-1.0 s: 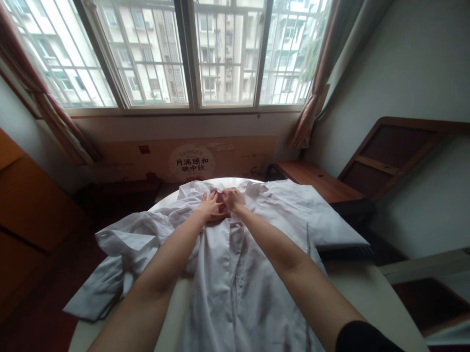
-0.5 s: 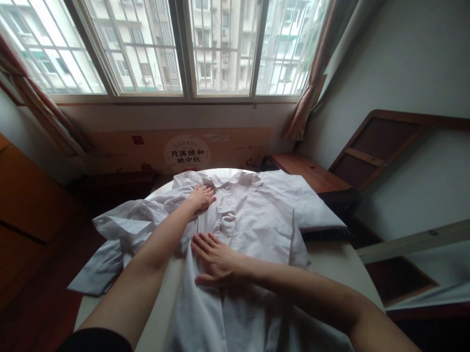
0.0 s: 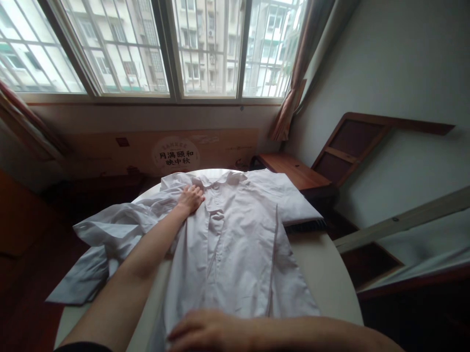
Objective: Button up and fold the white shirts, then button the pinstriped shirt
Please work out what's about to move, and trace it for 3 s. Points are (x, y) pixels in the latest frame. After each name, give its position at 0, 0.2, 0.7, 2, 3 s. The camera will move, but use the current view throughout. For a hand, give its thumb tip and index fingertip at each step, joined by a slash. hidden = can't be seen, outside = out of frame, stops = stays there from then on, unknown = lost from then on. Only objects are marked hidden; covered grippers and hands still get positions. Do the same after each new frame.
white shirt: (231, 254) (233, 256) (231, 254) (212, 251) (214, 244)
left hand: (204, 197)/(203, 194) (213, 202)/(215, 196) (237, 221)/(237, 210) (218, 201)/(216, 197) (228, 215)/(232, 201)
right hand: outside (270, 220)/(274, 208) (269, 222)/(268, 206) unknown

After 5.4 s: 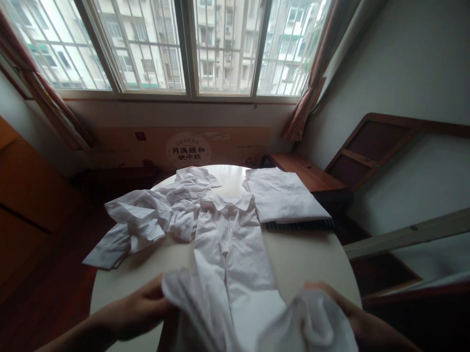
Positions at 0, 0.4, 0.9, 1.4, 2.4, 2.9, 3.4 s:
white shirt: (235, 269) (232, 234) (232, 232) (230, 240) (232, 236) (231, 211) hidden
left hand: (182, 311)/(187, 321) (206, 195)/(202, 198) (227, 271)/(229, 241) (218, 210)/(218, 199) (219, 256)/(213, 234) (216, 240)/(223, 243) unknown

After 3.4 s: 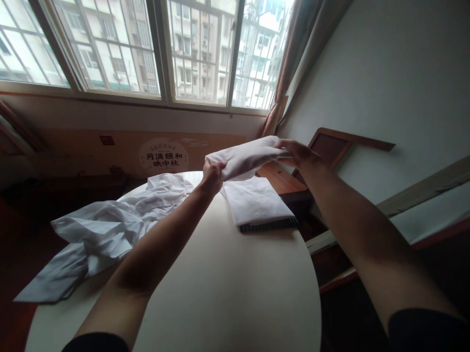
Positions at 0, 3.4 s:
white shirt: (114, 227) (176, 261)

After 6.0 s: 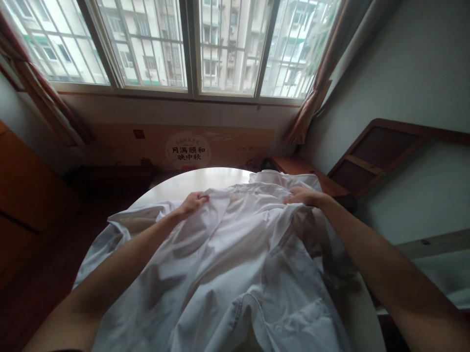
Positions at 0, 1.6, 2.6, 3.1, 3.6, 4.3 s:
white shirt: (224, 264) (227, 270) (223, 279) (239, 286) (226, 272) (232, 258)
left hand: (211, 198)/(209, 202) outside (101, 255)/(90, 263) outside/(229, 330) unknown
right hand: (283, 192)/(285, 194) outside outside outside/(254, 335) outside/(238, 299) (267, 205)/(270, 194)

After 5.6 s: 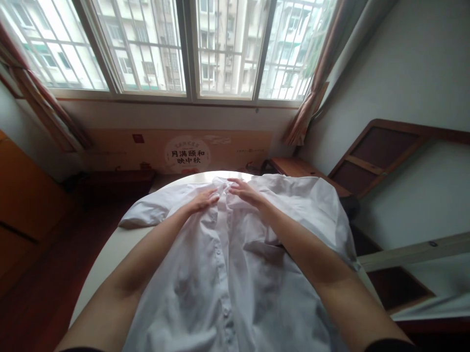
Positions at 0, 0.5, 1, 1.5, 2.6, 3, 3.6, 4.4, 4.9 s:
white shirt: (228, 264) (233, 272) (232, 275) (227, 259) stops
left hand: (219, 194)/(219, 187) (228, 279)/(228, 244) (232, 260)/(226, 251) (221, 199)/(221, 196) (223, 201)/(224, 198) (224, 199)/(223, 199) (221, 192)/(220, 194) stops
right hand: (230, 191)/(227, 181) (259, 256)/(255, 238) (234, 195)/(233, 205) (223, 204)/(225, 199) (229, 201)/(229, 201) (233, 196)/(230, 195) (225, 193)/(224, 195) (224, 192)/(224, 192) (229, 186)/(228, 184)

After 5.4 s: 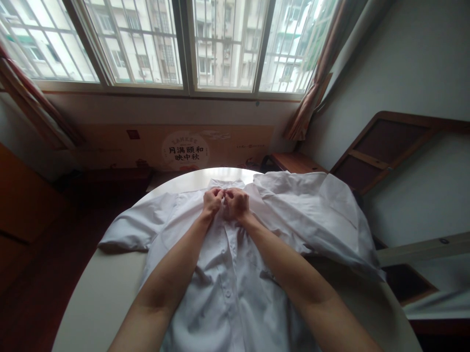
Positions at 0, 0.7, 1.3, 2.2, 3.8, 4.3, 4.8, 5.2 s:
white shirt: (230, 264) (230, 262) (230, 269) (231, 289) (233, 292) stops
left hand: (223, 191)/(225, 194) (222, 193)/(222, 192) (224, 210)/(222, 197) (217, 228)/(219, 222) (225, 216)/(224, 216) (225, 216)/(224, 218) unknown

